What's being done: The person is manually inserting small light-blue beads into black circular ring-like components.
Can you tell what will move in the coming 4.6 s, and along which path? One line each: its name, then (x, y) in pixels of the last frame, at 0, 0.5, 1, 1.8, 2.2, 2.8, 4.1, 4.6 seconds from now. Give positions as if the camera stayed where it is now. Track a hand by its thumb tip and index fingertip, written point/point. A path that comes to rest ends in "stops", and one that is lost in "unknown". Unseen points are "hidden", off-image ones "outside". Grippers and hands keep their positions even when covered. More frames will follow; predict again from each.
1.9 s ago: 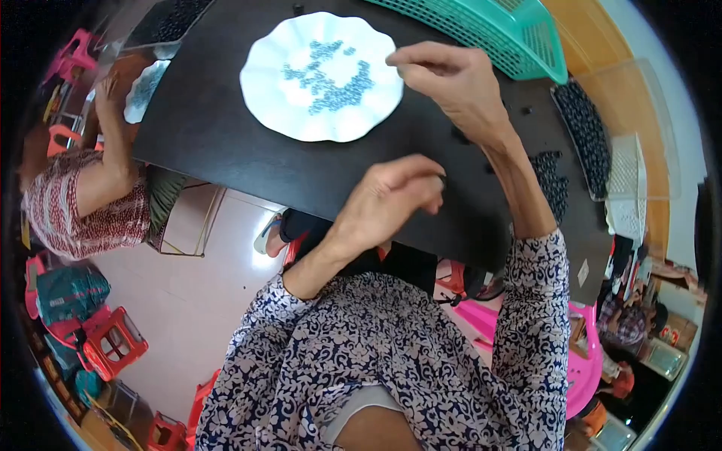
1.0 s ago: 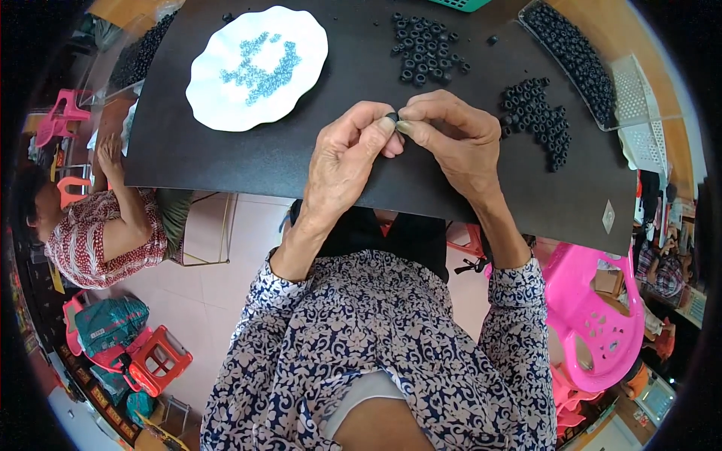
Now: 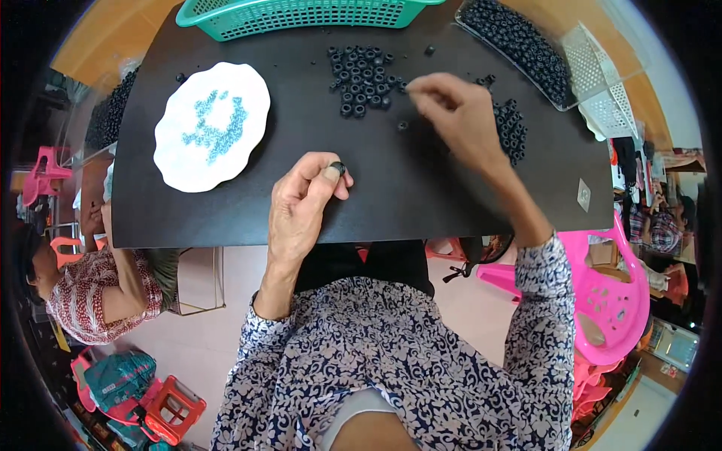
black ring component: (337, 168) (339, 167) (338, 161) (339, 161) (339, 162) (343, 163) (351, 173) (354, 176)
small black insert cap: hidden (398, 85) (359, 152) (358, 155) (354, 159) (353, 164) (360, 178) hidden
left hand: (332, 169)/(345, 170) (334, 169)/(347, 167) (332, 164)/(346, 167) (332, 163)/(347, 164) (332, 162)/(347, 165) (339, 166)/(347, 160) (346, 169)/(364, 184) (349, 172)/(365, 177)
right hand: (420, 99)/(416, 88) (407, 88)/(403, 75) (364, 165)/(353, 146) (366, 161)/(355, 150) (363, 168)/(355, 152) (365, 174)/(361, 161) (362, 192)/(350, 162) (362, 189)/(352, 163)

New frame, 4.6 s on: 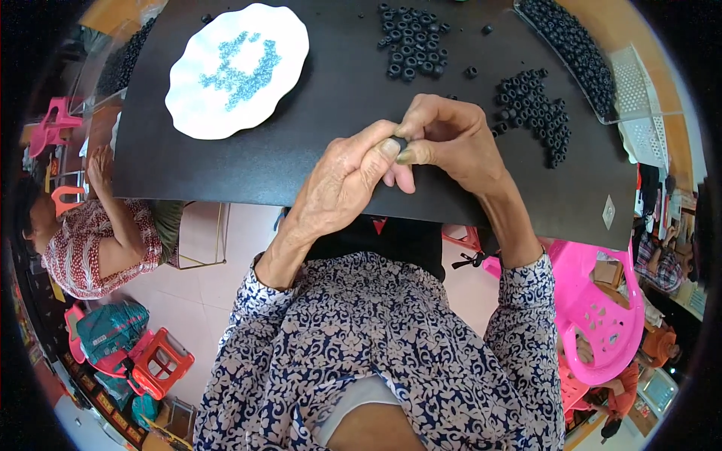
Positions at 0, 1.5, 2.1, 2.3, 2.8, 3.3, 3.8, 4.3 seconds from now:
black ring component: (470, 72) (470, 72) (420, 107) (401, 120) (411, 137) (420, 154) (419, 145) (398, 134)
left hand: (397, 137)/(410, 146) (385, 134)/(402, 145) (389, 113)/(411, 117) (379, 107)/(404, 108) (394, 146)/(406, 142) (410, 162)/(420, 156) (414, 158)/(420, 151) (389, 142)/(402, 137)
right hand: (405, 158)/(399, 128) (487, 64)/(482, 48) (438, 120)/(429, 96) (415, 134)/(405, 109) (322, 43)/(310, 42) (282, 29)/(269, 30) (287, 35)/(275, 35) (292, 43)/(287, 36)

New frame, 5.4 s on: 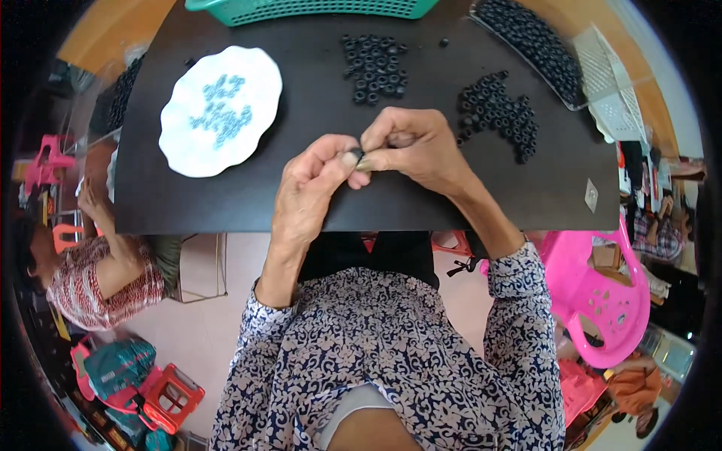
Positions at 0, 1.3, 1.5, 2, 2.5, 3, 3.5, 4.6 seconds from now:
black ring component: (357, 154) (365, 156) (357, 152) (346, 149) (343, 140) (341, 140) (346, 142) (357, 145)
small black insert cap: hidden (414, 83) (387, 126) (358, 139) (369, 128) (363, 131) (365, 138) (365, 147)
left hand: (352, 153)/(363, 150) (359, 158)/(369, 156) (349, 151)/(362, 151) (333, 147)/(355, 142) (330, 140)/(350, 134) (328, 140)/(347, 135) (335, 144)/(351, 138) (355, 152)/(360, 138)
right hand: (368, 163)/(370, 151) (424, 87)/(420, 77) (400, 131)/(396, 120) (368, 149)/(356, 134) (373, 139)/(363, 121) (374, 140)/(362, 124) (378, 144)/(369, 129) (375, 147)/(368, 142)

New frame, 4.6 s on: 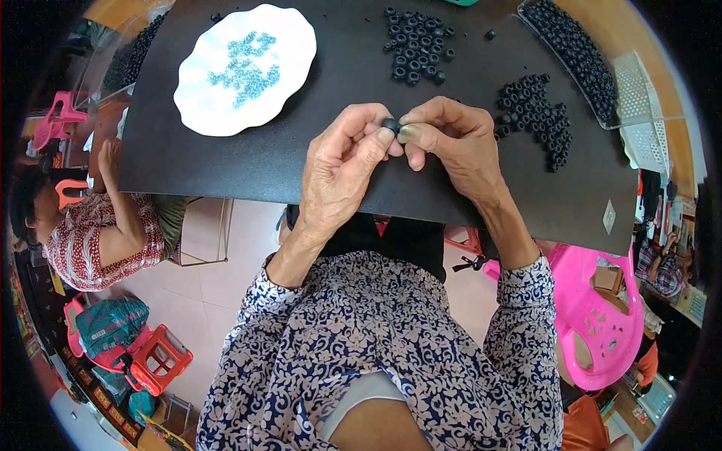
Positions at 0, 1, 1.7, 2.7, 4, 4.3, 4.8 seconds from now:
black ring component: (389, 125) (395, 134) (402, 142) hidden hidden hidden hidden
left hand: (387, 133)/(394, 119) (383, 126)/(406, 132) (394, 135)/(411, 138) outside/(561, 434) (444, 204)/(448, 205) (425, 168)/(433, 175) (417, 170)/(422, 176)
right hand: (409, 131)/(402, 124) (402, 154)/(391, 118) (404, 159)/(398, 132) (588, 39)/(587, 32) (486, 118)/(485, 97) (482, 118)/(478, 99) (483, 112)/(484, 94)

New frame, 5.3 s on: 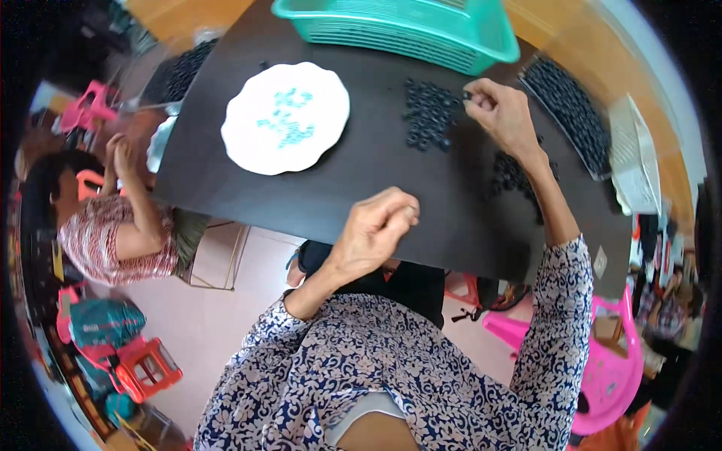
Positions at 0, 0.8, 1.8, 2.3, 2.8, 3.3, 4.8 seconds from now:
black ring component: (467, 96) (300, 40) (323, 58) stops
black ring component: hidden hidden hidden hidden (549, 142) (552, 181) (487, 226)
left hand: (408, 212)/(413, 216) (496, 352)/(499, 344) (516, 318)/(510, 311) (508, 316)/(510, 310) (505, 323)/(508, 314) (506, 271)/(512, 274) (469, 216)/(492, 220)
right hand: (471, 101)/(471, 87) (315, 40)/(310, 33) (469, 50)/(462, 47) (586, 116)/(580, 113) (560, 145)/(554, 126) (559, 197)/(552, 172) (488, 241)/(493, 212)

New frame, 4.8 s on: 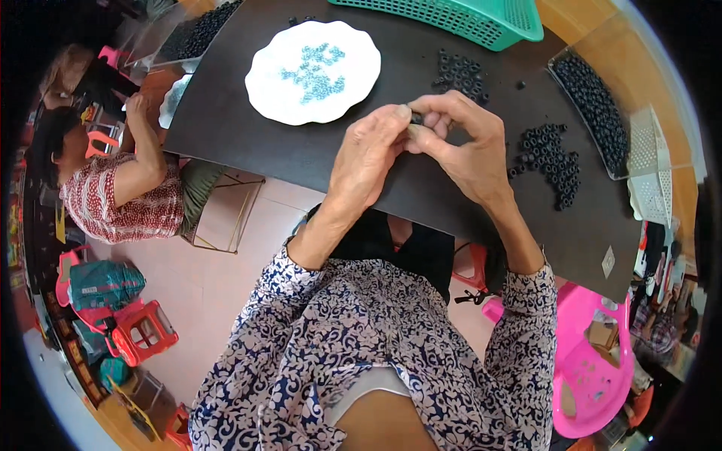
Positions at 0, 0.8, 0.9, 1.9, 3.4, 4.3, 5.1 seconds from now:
black ring component: (415, 118) (413, 146) (414, 148) (405, 131) (418, 129) (421, 131) (413, 131)
left hand: (399, 109)/(421, 116) (403, 145)/(416, 145) (405, 147)/(417, 147) (398, 130)/(414, 133) (408, 125)/(424, 128) (411, 130)/(426, 130) (403, 125)/(416, 129)
right hand: (418, 130)/(418, 109) (368, 54)/(360, 50) (363, 57)/(354, 53) (438, 128)/(431, 118) (435, 138)/(430, 123) (434, 141)/(430, 127) (439, 168)/(439, 158)

